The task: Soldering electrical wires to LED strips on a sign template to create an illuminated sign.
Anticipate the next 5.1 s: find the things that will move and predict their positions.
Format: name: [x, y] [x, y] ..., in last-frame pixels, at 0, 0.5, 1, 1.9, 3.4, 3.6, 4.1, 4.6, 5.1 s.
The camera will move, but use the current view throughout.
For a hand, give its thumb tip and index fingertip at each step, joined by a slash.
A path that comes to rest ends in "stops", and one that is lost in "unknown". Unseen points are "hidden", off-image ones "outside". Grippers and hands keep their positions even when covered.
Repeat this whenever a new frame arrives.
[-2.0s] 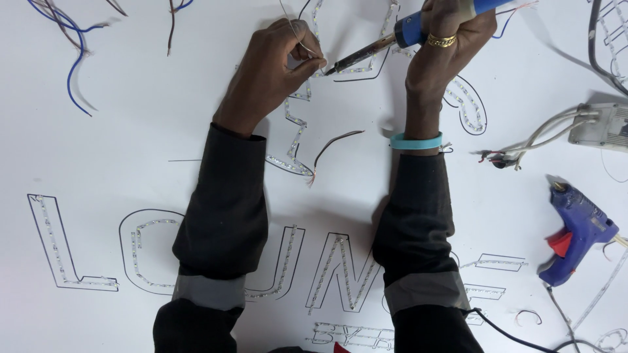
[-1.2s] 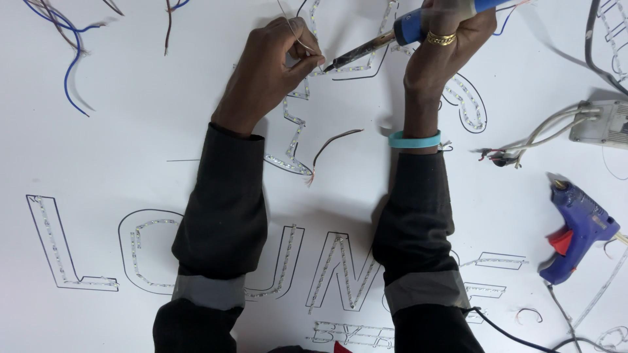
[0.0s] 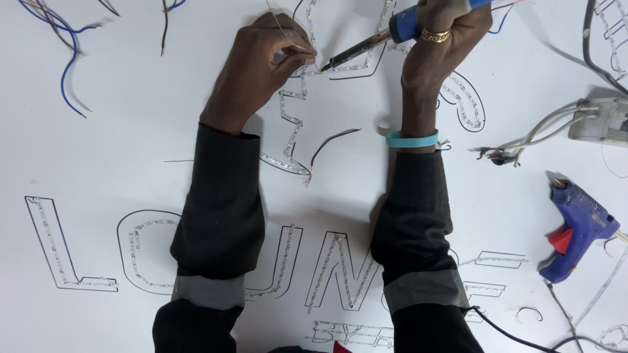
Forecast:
blue soldering iron: [397, 29] [398, 28] [398, 28] [399, 30] [440, 18] [432, 11] [437, 13] [448, 10] [460, 21]
thin silver solder wire: [282, 27] [278, 26] [279, 26] [283, 26] [308, 48] stops
short brown wire: [325, 141] [325, 141] [325, 141] [325, 141] [343, 130] [300, 97] [309, 75] [321, 116] [332, 119]
left hand: [319, 58]/[315, 58] [317, 56]/[314, 57] [319, 57]/[313, 58] [323, 66]/[319, 61] [331, 133]/[332, 132] [299, 102]/[299, 101] [309, 93]/[313, 65] [322, 97]/[329, 78] [343, 119]/[348, 122]
right hand: outside/[440, 24] outside/[443, 21] outside/[447, 16] outside/[443, 23] outside/[485, 21] outside/[483, 13] outside/[486, 24] outside/[490, 17] outside/[505, 16]

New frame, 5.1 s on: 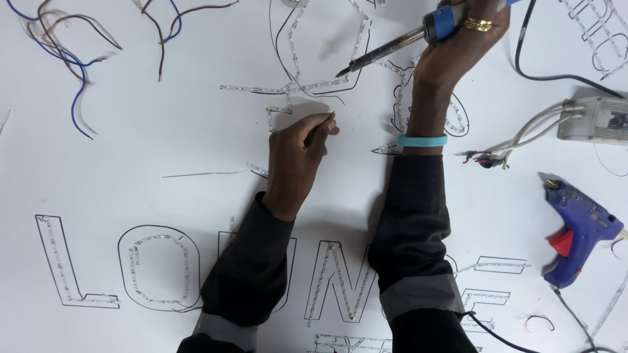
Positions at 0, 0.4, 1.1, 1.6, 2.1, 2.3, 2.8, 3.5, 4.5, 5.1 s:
blue soldering iron: [434, 26] [439, 36] [432, 40] [432, 39] [442, 28] [434, 23] [442, 23] [399, 27] [378, 27] [379, 26]
short brown wire: [320, 126] [329, 118] [329, 130] [330, 131] [320, 134] [318, 135] [274, 79] [293, 92] stops
left hand: [330, 125]/[336, 128] [327, 122]/[337, 107] [333, 122]/[335, 122] [334, 123]/[336, 123] [330, 130]/[331, 128] [325, 133]/[328, 131] [271, 81]/[275, 84] [290, 93]/[295, 90] stops
right hand: outside/[476, 19] outside/[469, 23] outside/[462, 26] outside/[467, 26] outside/[476, 10] outside/[475, 7] outside/[478, 3] outside outside/[419, 20] outside/[421, 23]

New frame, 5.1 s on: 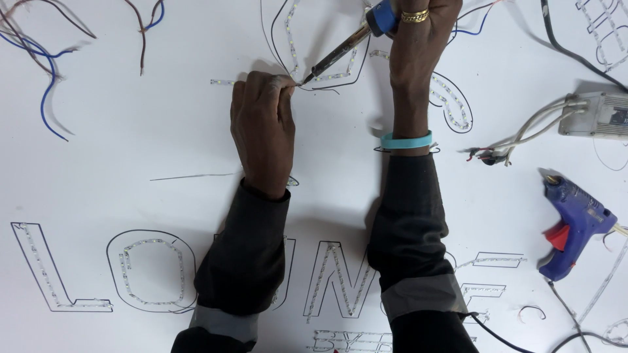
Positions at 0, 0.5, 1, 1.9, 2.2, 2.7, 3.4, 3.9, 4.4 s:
blue soldering iron: [379, 20] [379, 20] [379, 20] [382, 19] [396, 15] [411, 10] [419, 7] stops
short brown wire: [291, 86] [292, 85] [292, 86] [292, 86] [294, 86] [290, 84] [290, 84] [267, 101] [267, 101]
tangle of blue and brown wires: [37, 49] [37, 49] [37, 49] [37, 49] [37, 49] [37, 49] [37, 49] [37, 49] [82, 32]
left hand: [284, 86]/[290, 86] [282, 87]/[290, 85] [284, 85]/[290, 85] [287, 84]/[291, 84] [285, 85]/[290, 85] [284, 87]/[289, 82] [287, 90]/[287, 79] [71, 80]/[30, 60] [14, 24]/[18, 17]
right hand: outside/[424, 18] outside/[424, 12] outside/[423, 13] outside/[407, 0] outside outside/[434, 2] outside stops

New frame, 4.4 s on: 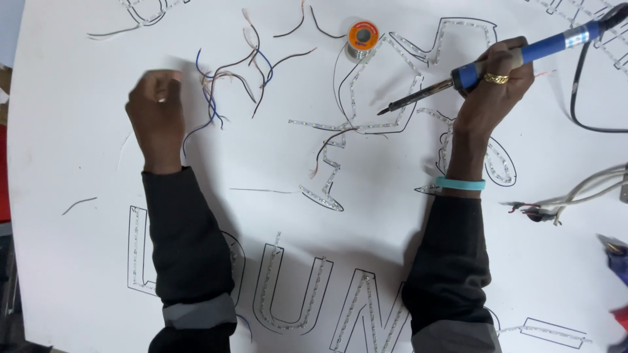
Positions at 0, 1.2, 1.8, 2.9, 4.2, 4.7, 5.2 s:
blue soldering iron: [464, 77] [478, 80] [483, 91] [479, 94] [475, 89] [481, 84] [473, 86]
short blue wire: hidden [279, 111] [378, 150] [381, 146] [374, 148] [352, 126] [284, 88]
tangle of blue and brown wires: [212, 86] [259, 77] [272, 93] stops
left hand: [175, 80]/[178, 76] [275, 96]/[272, 86] [374, 155]/[377, 159] [377, 154]/[378, 157] [366, 152]/[367, 150] [350, 128]/[350, 126] [275, 88]/[287, 75]
right hand: [501, 50]/[489, 64] [522, 55]/[504, 71] [525, 59]/[508, 78] [515, 60]/[505, 81] [520, 52]/[505, 77] [534, 54]/[513, 76] [522, 64]/[512, 78]

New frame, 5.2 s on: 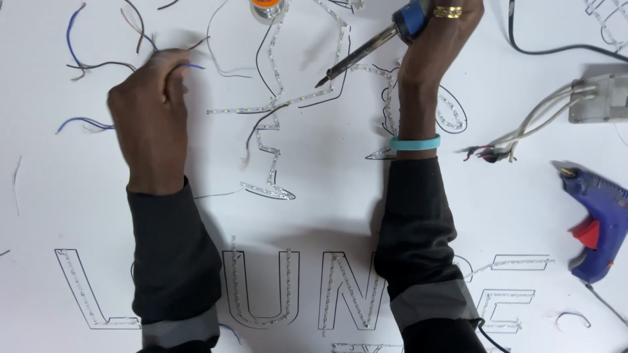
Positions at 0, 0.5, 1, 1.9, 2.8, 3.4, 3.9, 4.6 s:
blue soldering iron: [406, 21] [367, 26] [354, 34] stops
short blue wire: [188, 66] [276, 99] [262, 101] [266, 106] stops
left hand: [177, 68]/[187, 49] [269, 102]/[270, 102] [262, 97]/[268, 98] [271, 100]/[271, 101] stops
right hand: outside/[447, 3] outside/[404, 16] outside/[386, 32] outside/[393, 32] outside/[393, 34] outside/[397, 29] outside/[389, 32] outside/[392, 33]

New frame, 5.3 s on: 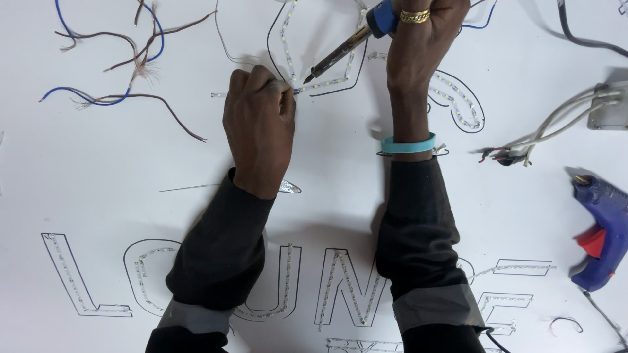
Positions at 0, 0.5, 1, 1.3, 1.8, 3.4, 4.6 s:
blue soldering iron: [381, 19] [389, 13] [428, 3] outside [483, 221] outside outside
orange solder spool: hidden outside outside [224, 102] [244, 351] [260, 337] outside
short blue wire: [293, 92] [290, 91] [278, 113] stops
left hand: [279, 90]/[284, 100] [283, 88]/[283, 92] outside [259, 106]/[223, 54] outside/[249, 337] [279, 345]/[258, 336] outside
right hand: outside/[427, 18] outside/[429, 15] outside/[468, 4] outside [548, 210]/[511, 219] outside outside

